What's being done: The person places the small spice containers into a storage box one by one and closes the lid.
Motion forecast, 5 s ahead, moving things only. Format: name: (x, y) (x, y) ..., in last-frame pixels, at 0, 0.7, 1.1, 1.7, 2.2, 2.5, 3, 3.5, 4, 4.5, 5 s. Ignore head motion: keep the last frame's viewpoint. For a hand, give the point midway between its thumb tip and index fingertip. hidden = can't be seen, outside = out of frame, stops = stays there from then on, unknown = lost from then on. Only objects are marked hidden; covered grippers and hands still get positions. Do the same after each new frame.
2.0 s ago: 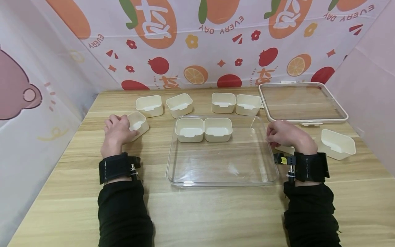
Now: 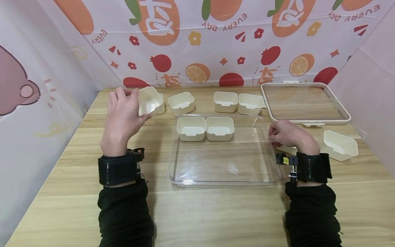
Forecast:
small cream spice container: (147, 102) (160, 98) (168, 100) (175, 99) (181, 98) (191, 99) (204, 99) (217, 99) (231, 102) (245, 105) (254, 107)
left hand: (133, 104) (145, 101) (152, 103) (159, 102) (164, 101) (175, 101) (189, 102) (201, 102) (215, 106) (229, 108) (237, 111)

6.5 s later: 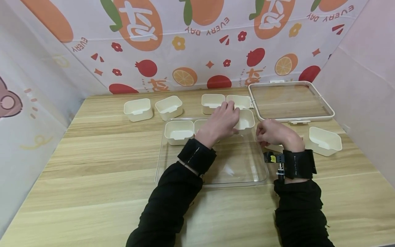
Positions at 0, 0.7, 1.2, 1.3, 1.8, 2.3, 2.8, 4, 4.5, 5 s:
small cream spice container: (242, 121) (239, 125) (239, 127) (238, 128) stops
left hand: (227, 125) (224, 128) (224, 129) (223, 131) (221, 134) (220, 134) (220, 134) (210, 111) (187, 103) (165, 101)

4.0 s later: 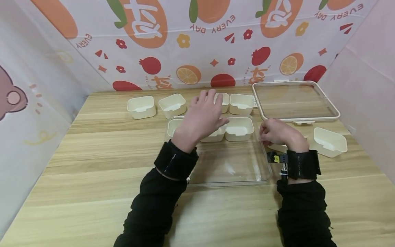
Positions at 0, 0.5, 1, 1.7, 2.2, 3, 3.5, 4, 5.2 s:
left hand: (215, 109) (192, 101) (169, 99) (149, 102) (143, 103) (139, 101) (140, 102) (140, 105) (139, 107)

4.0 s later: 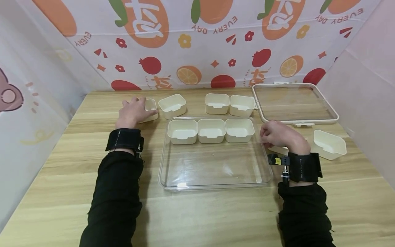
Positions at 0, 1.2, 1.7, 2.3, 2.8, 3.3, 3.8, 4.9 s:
small cream spice container: (144, 110) (145, 112) (144, 109) (144, 97) (156, 102) (168, 116) (179, 126) (187, 143)
left hand: (140, 105) (138, 107) (136, 103) (135, 95) (145, 102) (157, 116) (168, 126) (178, 145)

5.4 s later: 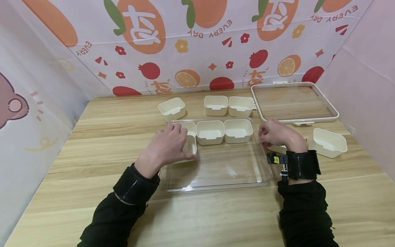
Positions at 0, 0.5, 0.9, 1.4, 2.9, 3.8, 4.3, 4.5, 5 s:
left hand: (176, 149) (177, 151) (177, 151) (178, 152) (179, 153) (161, 111) (156, 107) stops

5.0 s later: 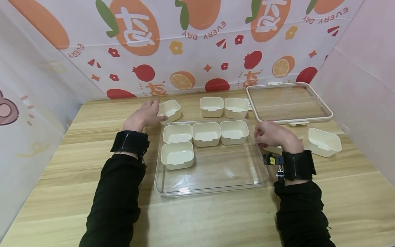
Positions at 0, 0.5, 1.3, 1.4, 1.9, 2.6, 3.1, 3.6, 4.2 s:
small cream spice container: (169, 111) (169, 111) (168, 112) (167, 112) (166, 115) (164, 108) (166, 96) (179, 93) (194, 99)
left hand: (152, 109) (151, 110) (153, 110) (152, 113) (150, 118) (148, 111) (150, 99) (161, 97) (176, 101)

